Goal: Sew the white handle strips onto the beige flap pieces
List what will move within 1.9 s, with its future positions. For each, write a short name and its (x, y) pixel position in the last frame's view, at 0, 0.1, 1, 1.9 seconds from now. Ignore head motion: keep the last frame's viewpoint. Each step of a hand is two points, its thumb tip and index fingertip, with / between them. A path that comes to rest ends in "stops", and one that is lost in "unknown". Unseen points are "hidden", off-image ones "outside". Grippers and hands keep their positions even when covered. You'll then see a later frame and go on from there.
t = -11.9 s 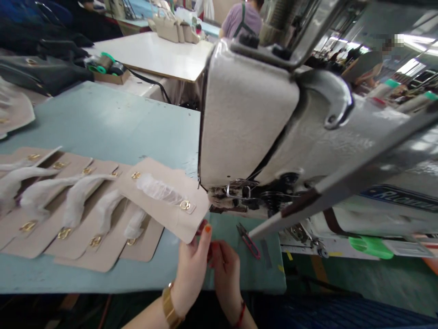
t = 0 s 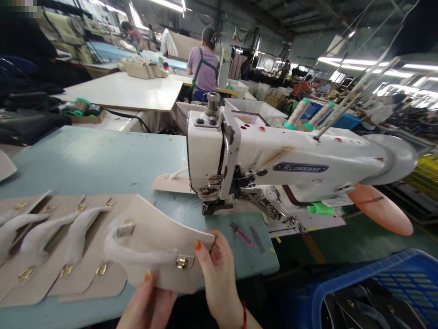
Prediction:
beige flap with white handle: (156, 247) (158, 240) (175, 202) (171, 204)
left hand: (155, 259)/(165, 244) (156, 252)/(162, 239) (184, 187)/(183, 185) (183, 205)/(177, 220)
right hand: (198, 242)/(198, 241) (196, 241)/(196, 241) (202, 206)/(196, 222) (201, 206)/(188, 229)

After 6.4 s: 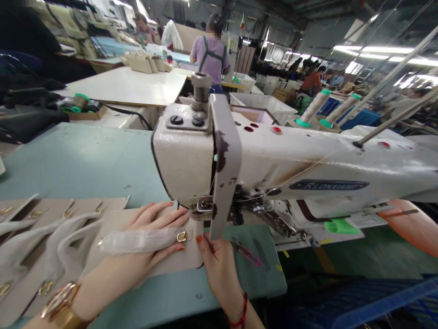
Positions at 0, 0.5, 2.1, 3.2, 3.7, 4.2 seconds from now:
beige flap with white handle: (147, 241) (137, 240) (140, 231) (137, 228) (140, 219) (157, 212)
left hand: (176, 243)/(187, 217) (179, 238)/(187, 214) (182, 228)/(188, 214) unknown
right hand: (199, 236)/(202, 259) (201, 233)/(202, 252) (197, 238)/(187, 253) (197, 234)/(192, 258) (198, 224)/(193, 244) (196, 220)/(192, 236)

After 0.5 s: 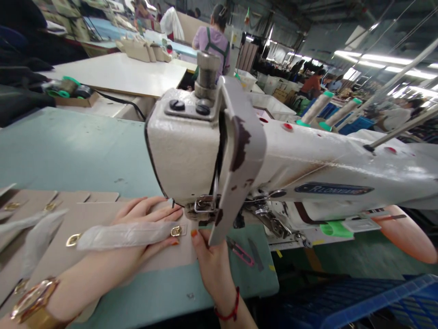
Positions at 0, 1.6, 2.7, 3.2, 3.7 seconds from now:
beige flap with white handle: (127, 237) (131, 227) (127, 224) (131, 215) (150, 208)
left hand: (172, 237)/(182, 211) (176, 227)/(182, 211) unknown
right hand: (195, 232)/(196, 252) (191, 237)/(180, 252) (191, 233)/(185, 257) (193, 223)/(187, 243) (191, 218)/(186, 235)

